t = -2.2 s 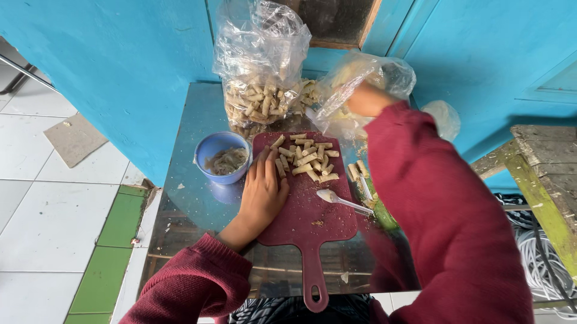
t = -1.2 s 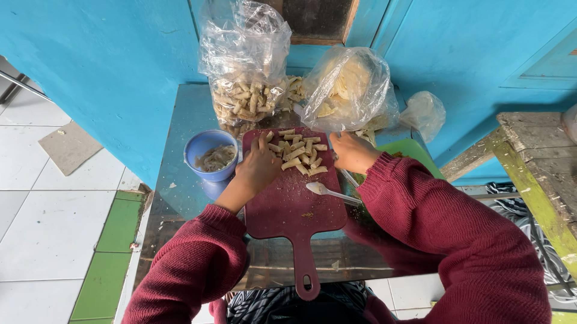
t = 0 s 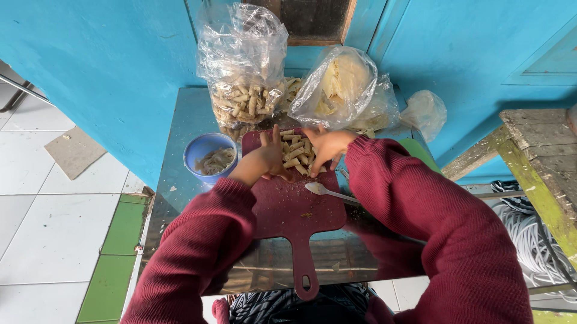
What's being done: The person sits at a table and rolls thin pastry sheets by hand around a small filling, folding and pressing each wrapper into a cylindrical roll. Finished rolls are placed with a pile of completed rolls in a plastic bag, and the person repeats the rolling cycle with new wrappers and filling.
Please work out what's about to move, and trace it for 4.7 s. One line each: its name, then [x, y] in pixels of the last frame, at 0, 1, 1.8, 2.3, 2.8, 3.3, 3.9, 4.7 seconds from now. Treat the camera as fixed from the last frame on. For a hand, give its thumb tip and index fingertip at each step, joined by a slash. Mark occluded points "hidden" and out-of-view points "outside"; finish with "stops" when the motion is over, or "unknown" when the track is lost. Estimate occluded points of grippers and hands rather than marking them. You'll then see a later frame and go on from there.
bunch of finished pastry rolls: [296, 152] [293, 145] [287, 130] [271, 42] hidden hidden hidden hidden
left hand: [294, 183]/[270, 127] [295, 174]/[293, 130] [293, 158]/[274, 117] [275, 87]/[251, 20] [271, 45]/[247, 26] [241, 70]/[239, 60] [293, 144]/[325, 113] [298, 135]/[299, 128]
right hand: [312, 178]/[305, 126] [291, 163]/[281, 131] [289, 148]/[275, 119] [268, 73]/[247, 33] [233, 61]/[229, 31] [271, 68]/[262, 62] [318, 92]/[308, 87] [315, 92]/[308, 71]

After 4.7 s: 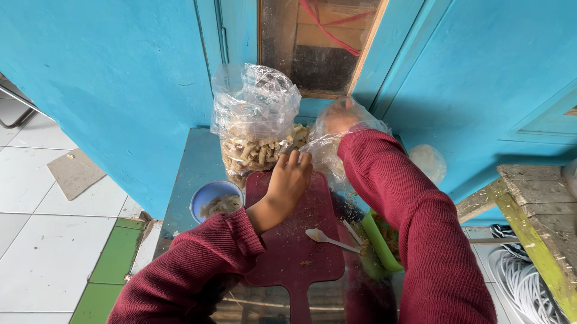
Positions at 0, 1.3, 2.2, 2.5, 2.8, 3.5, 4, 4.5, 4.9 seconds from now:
clear plastic bag of pastry sheets: [341, 135] [357, 136] stops
stack of pale pastry sheets: hidden [344, 142] [286, 209] [299, 221] [297, 216] [283, 204] [279, 256] [275, 262] [274, 266]
single pastry wrapper: hidden hidden hidden hidden hidden [319, 226] [314, 220] [305, 229] [303, 228]
left hand: [300, 174]/[302, 167] [294, 216]/[288, 208] [281, 198]/[290, 199] [290, 213]/[301, 207] [286, 209]/[298, 202] [272, 196]/[283, 191] [293, 222]/[301, 220] [295, 234]/[294, 222] [296, 239]/[293, 226]
right hand: [320, 135]/[313, 114] [341, 136]/[344, 119] [316, 214]/[310, 206] [313, 230]/[312, 221] [323, 223]/[320, 196] [325, 218]/[322, 201] [326, 219]/[330, 212] [317, 228]/[309, 214] [317, 225]/[315, 216]

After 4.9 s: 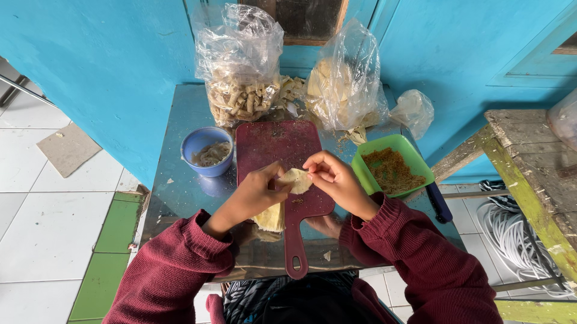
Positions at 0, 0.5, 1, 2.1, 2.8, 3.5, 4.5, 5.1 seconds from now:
stack of pale pastry sheets: [270, 216] [274, 212] [273, 218] [267, 198] [248, 190] stops
single pastry wrapper: [297, 181] [296, 188] [299, 191] [288, 189] [294, 187] [303, 183] hidden hidden
white plastic spoon: hidden hidden hidden hidden [311, 175] [306, 166] [299, 169] [301, 170]
left hand: [290, 191]/[286, 180] [288, 186]/[291, 176] [293, 192]/[290, 177] [273, 166]/[264, 161] [292, 203]/[290, 186] [303, 194]/[301, 182] [296, 201]/[299, 187] [297, 200]/[299, 188]
right hand: [310, 177]/[307, 168] [305, 185]/[300, 175] [305, 184]/[300, 181] [289, 182]/[288, 178] [318, 173]/[318, 164] [317, 173]/[311, 166] [312, 183]/[301, 169] [312, 185]/[301, 173]

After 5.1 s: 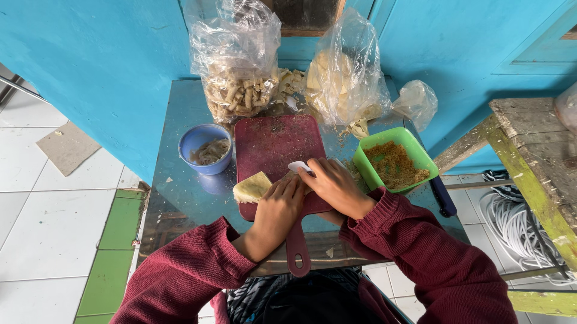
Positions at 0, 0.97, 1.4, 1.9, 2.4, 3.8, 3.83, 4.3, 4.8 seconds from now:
white plastic spoon: [301, 167] [313, 160] stops
left hand: [298, 195]/[300, 183] [304, 197]/[309, 182] [302, 200]/[310, 181] [288, 192]/[296, 176] [295, 190]/[276, 175] [287, 185]/[289, 174] [287, 185]/[290, 174] [294, 187]/[295, 178] [298, 190]/[298, 180]
right hand: [313, 180]/[302, 168] [376, 159]/[375, 161] [382, 178]/[377, 171] [381, 172]/[378, 169] [382, 150]/[381, 149] [303, 182]/[302, 178] [304, 182]/[303, 178] [314, 184]/[318, 177] [310, 183]/[315, 172]

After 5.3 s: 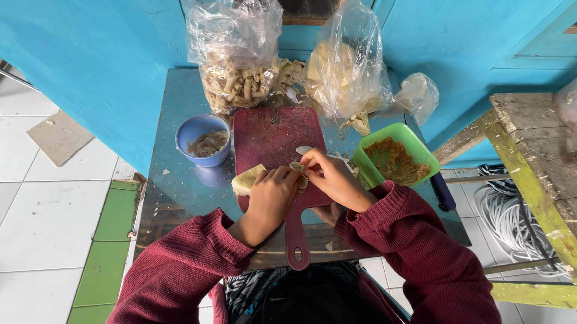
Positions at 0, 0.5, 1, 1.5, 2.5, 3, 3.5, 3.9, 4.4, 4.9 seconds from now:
single pastry wrapper: [298, 175] [297, 175] [298, 174] [296, 174] [296, 171] [298, 173] [294, 169] [294, 165] [292, 162] [294, 158]
white plastic spoon: [308, 151] [308, 151] [308, 151] [308, 151] [308, 151] [308, 151] [308, 151] [308, 151] [308, 151] [304, 135]
left hand: [298, 183]/[297, 176] [294, 190]/[287, 181] [294, 183]/[290, 179] [296, 182]/[291, 173] [295, 179]/[291, 173] [293, 173]/[292, 168] [292, 173]/[288, 169] [289, 166]/[286, 163] [287, 167]/[287, 162] [262, 165]/[261, 155]
right hand: [306, 173]/[303, 163] [309, 180]/[307, 176] [304, 198]/[305, 183] [305, 178]/[305, 174] [301, 181]/[300, 175] [302, 174]/[302, 169] [302, 179]/[300, 171] [301, 167]/[302, 163] [305, 174]/[296, 161] [306, 165]/[295, 150]

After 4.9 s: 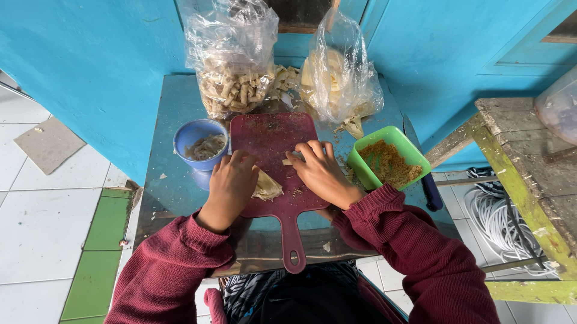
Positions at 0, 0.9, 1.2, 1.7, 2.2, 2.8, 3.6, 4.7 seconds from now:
stack of pale pastry sheets: [265, 186] [266, 186] [266, 186] [265, 185] [265, 185] [269, 189] [254, 188] [241, 184]
single pastry wrapper: [288, 162] [287, 135] [286, 122] stops
single pastry wrapper: hidden hidden hidden hidden hidden hidden [257, 175] [296, 169]
white plastic spoon: [301, 139] [294, 121] [303, 120] [305, 120] [317, 143] [316, 149] [312, 157] [310, 155]
left hand: [257, 169]/[256, 160] [262, 184]/[260, 180] [260, 182]/[259, 179] [258, 179]/[260, 177] [259, 183]/[257, 180] [268, 183]/[262, 179] [254, 173]/[252, 163] [298, 162]/[289, 148]
right hand: [300, 169]/[290, 154] [295, 140]/[289, 123] [309, 140]/[301, 129] [315, 125]/[312, 117] [322, 153]/[325, 147] [324, 163]/[326, 155] [280, 199]/[268, 191] [313, 169]/[318, 157]

